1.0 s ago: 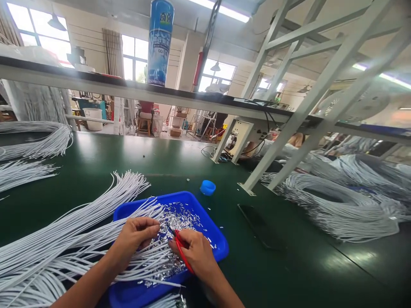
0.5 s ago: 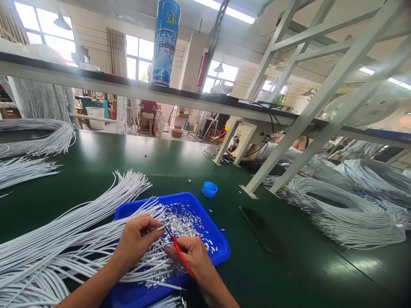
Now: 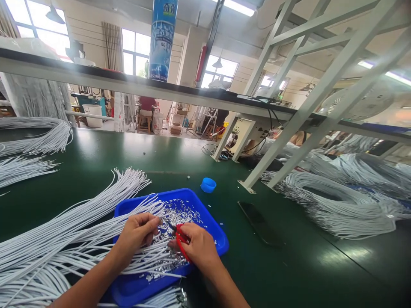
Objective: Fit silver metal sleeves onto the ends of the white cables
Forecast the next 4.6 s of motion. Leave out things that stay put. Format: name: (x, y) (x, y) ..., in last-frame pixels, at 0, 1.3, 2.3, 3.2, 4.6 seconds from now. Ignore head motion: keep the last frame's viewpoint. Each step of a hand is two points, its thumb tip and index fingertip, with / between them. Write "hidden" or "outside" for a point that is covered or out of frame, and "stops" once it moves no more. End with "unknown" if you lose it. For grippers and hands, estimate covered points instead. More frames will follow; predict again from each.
red-handled snips: (181, 243) (187, 228) (183, 240) (183, 249) (188, 228)
white cable: (144, 227) (126, 197) hidden hidden hidden
white cable: hidden hidden (147, 215) (147, 225) hidden
left hand: (205, 219)/(205, 229) (187, 202)/(189, 202) (209, 216)/(208, 218) (207, 219)/(209, 223) (202, 215)/(205, 217)
right hand: (215, 240)/(226, 248) (221, 222)/(225, 229) (213, 235)/(228, 248) (214, 236)/(230, 247) (221, 224)/(224, 229)

